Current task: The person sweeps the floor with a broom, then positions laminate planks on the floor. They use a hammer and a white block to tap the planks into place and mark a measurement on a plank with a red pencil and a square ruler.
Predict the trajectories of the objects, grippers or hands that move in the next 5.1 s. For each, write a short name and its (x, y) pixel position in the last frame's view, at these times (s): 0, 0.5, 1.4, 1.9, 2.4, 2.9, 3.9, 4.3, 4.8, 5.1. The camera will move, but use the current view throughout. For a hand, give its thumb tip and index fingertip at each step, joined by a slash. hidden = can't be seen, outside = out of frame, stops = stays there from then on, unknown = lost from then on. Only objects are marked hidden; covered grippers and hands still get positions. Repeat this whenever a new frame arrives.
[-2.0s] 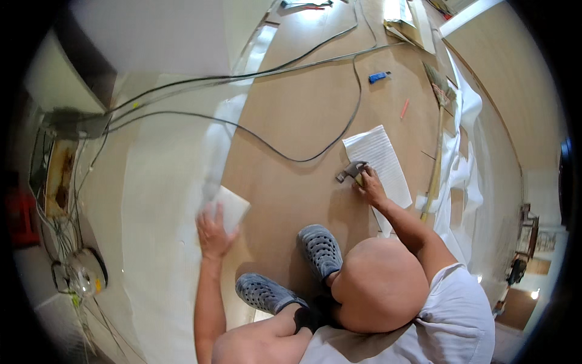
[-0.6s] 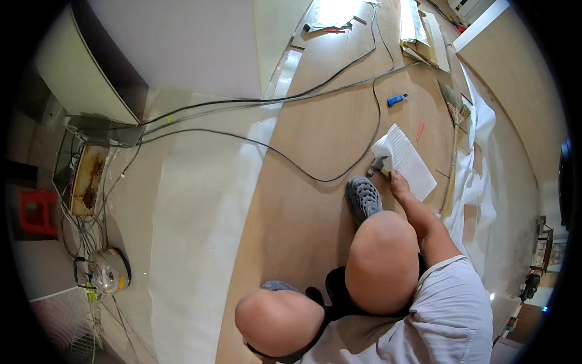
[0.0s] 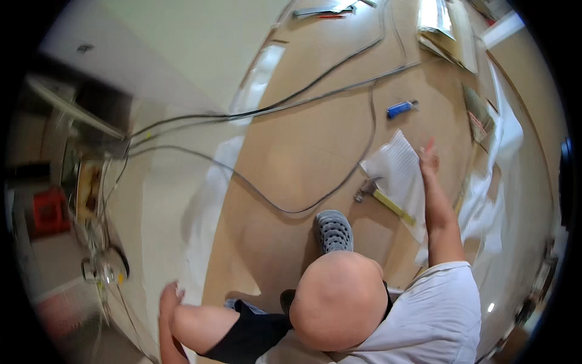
red pencil: (429, 144) (361, 134) (251, 142) (252, 158) (278, 159) (376, 204) (432, 116) (445, 51) (441, 61) (447, 67)
bunch of black and grey cables: (255, 113) (255, 113) (258, 148) (246, 157) (238, 158) (242, 155) (265, 131) stops
left hand: (178, 294)/(171, 285) (214, 224)/(207, 218) (246, 159)/(246, 162) (240, 155)/(237, 154) (232, 157)/(234, 157) (242, 156)/(240, 158) (349, 98)/(352, 87) (348, 82)/(348, 70) (352, 89)/(352, 76) (355, 89)/(355, 75)
right hand: (415, 147)/(422, 143) (368, 138)/(364, 131) (265, 148)/(266, 143) (272, 175)/(264, 146) (293, 164)/(286, 152) (372, 209)/(377, 198) (424, 125)/(419, 121) (438, 49)/(437, 46) (435, 56)/(434, 58) (440, 67)/(438, 66)

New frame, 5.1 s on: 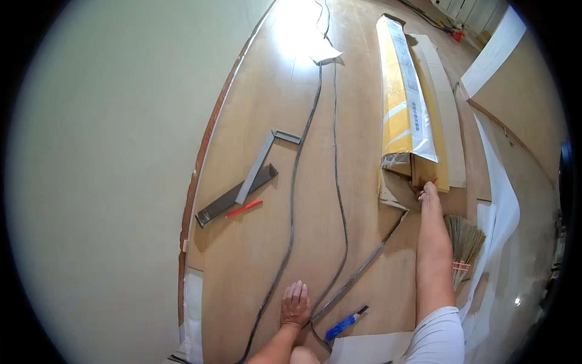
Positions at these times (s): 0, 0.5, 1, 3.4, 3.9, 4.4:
red pencil: (431, 183) (398, 312) outside hidden outside (228, 354)
bunch of black and grey cables: (247, 353) (247, 353) (247, 353) (247, 353) (247, 353) (237, 348)
light wood laminate plank: (426, 168) (409, 226) (366, 280) hidden outside outside
right hand: (421, 181)/(420, 178) (385, 307)/(385, 311) outside unknown

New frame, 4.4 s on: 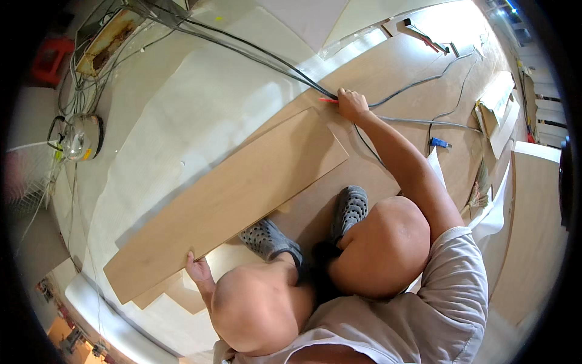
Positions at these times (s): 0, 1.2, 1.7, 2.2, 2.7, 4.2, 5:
red pencil: (330, 100) (384, 85) (380, 83) (386, 72) (387, 71) (437, 53) (441, 70)
bunch of black and grey cables: (346, 101) (364, 103) (350, 104) stops
light wood laminate plank: (232, 200) (262, 132) (281, 126) (289, 112) (294, 110) (301, 112) (301, 112)
metal square ruler: (444, 38) (444, 38) (444, 38) (444, 38) (444, 38) (442, 40) (430, 43)
left hand: (189, 254)/(187, 246) (261, 156)/(261, 149) (249, 176)/(263, 174) (234, 181)/(242, 181) (235, 175)/(242, 175) (330, 95)/(336, 80) (306, 104)/(300, 103)
right hand: (339, 105)/(343, 100) (370, 87)/(373, 96) (370, 84)/(371, 92) (379, 73)/(379, 83) (382, 71)/(383, 80) (429, 46)/(427, 49) (441, 65)/(438, 63)

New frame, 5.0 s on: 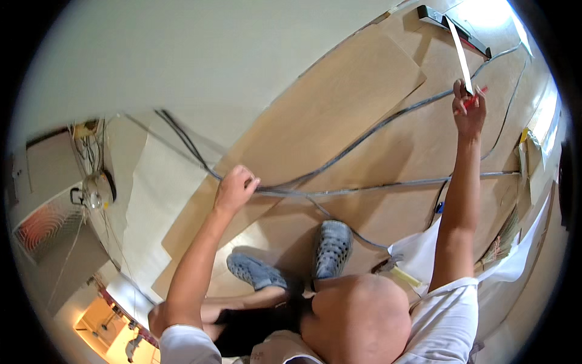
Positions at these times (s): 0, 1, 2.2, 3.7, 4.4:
red pencil: (475, 97) (343, 183) (336, 182) (331, 180) (330, 179)
metal square ruler: (459, 53) (271, 167) (262, 154) stops
left hand: (262, 179)/(255, 178) (232, 129)/(246, 128) (260, 121)/(252, 114) (256, 124)/(248, 117) (255, 124)/(248, 117)
right hand: (476, 88)/(471, 86) (346, 184)/(351, 176) (330, 189)/(339, 177) (325, 189)/(333, 180) (325, 182)/(334, 183)

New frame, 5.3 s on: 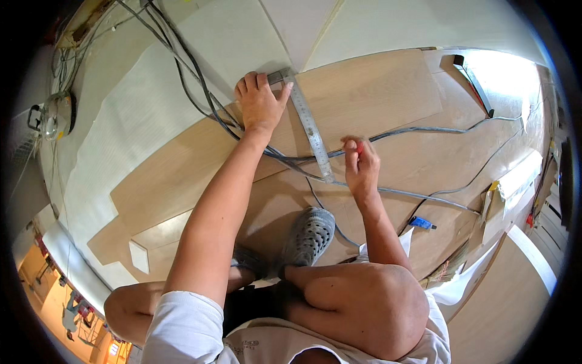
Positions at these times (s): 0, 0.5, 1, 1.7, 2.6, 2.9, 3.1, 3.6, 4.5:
red pencil: (360, 147) (318, 97) (318, 96) (314, 106) (314, 107) (314, 107) (314, 106) (325, 122) (381, 160)
left hand: (290, 84)/(267, 73) (295, 88)/(267, 74) (293, 88)/(268, 76) (291, 86)/(266, 74) (280, 83)/(269, 72) (277, 83)/(269, 74) (277, 83)/(269, 74) (286, 85)/(271, 74) (274, 79)/(268, 70)
right hand: (345, 141)/(347, 144) (315, 95)/(313, 87) (312, 93)/(314, 89) (309, 104)/(312, 98) (308, 105)/(312, 98) (308, 105)/(311, 99) (308, 105)/(311, 98) (318, 117)/(321, 116) (370, 144)/(364, 137)

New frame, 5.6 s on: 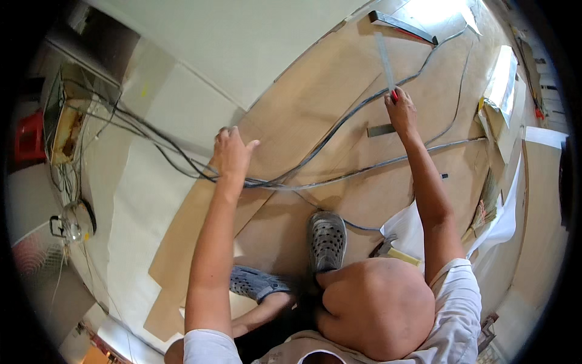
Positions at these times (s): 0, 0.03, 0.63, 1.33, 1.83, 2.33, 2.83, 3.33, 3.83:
red pencil: (394, 96) (393, 83) (375, 90) (392, 88) (391, 91) stops
light wood laminate plank: (264, 150) (257, 152) (253, 164) (272, 148) stops
metal square ruler: (387, 71) (385, 60) (352, 71) (360, 59) (358, 60) stops
left hand: (256, 142)/(238, 130) (253, 145)/(235, 131) (224, 180)/(212, 167) (339, 95)/(342, 78) (358, 83)/(358, 62) stops
right hand: (386, 93)/(391, 89) (385, 85)/(390, 81) (370, 93)/(373, 86) (380, 79)/(377, 63) (380, 83)/(375, 67) (381, 87)/(375, 69) stops

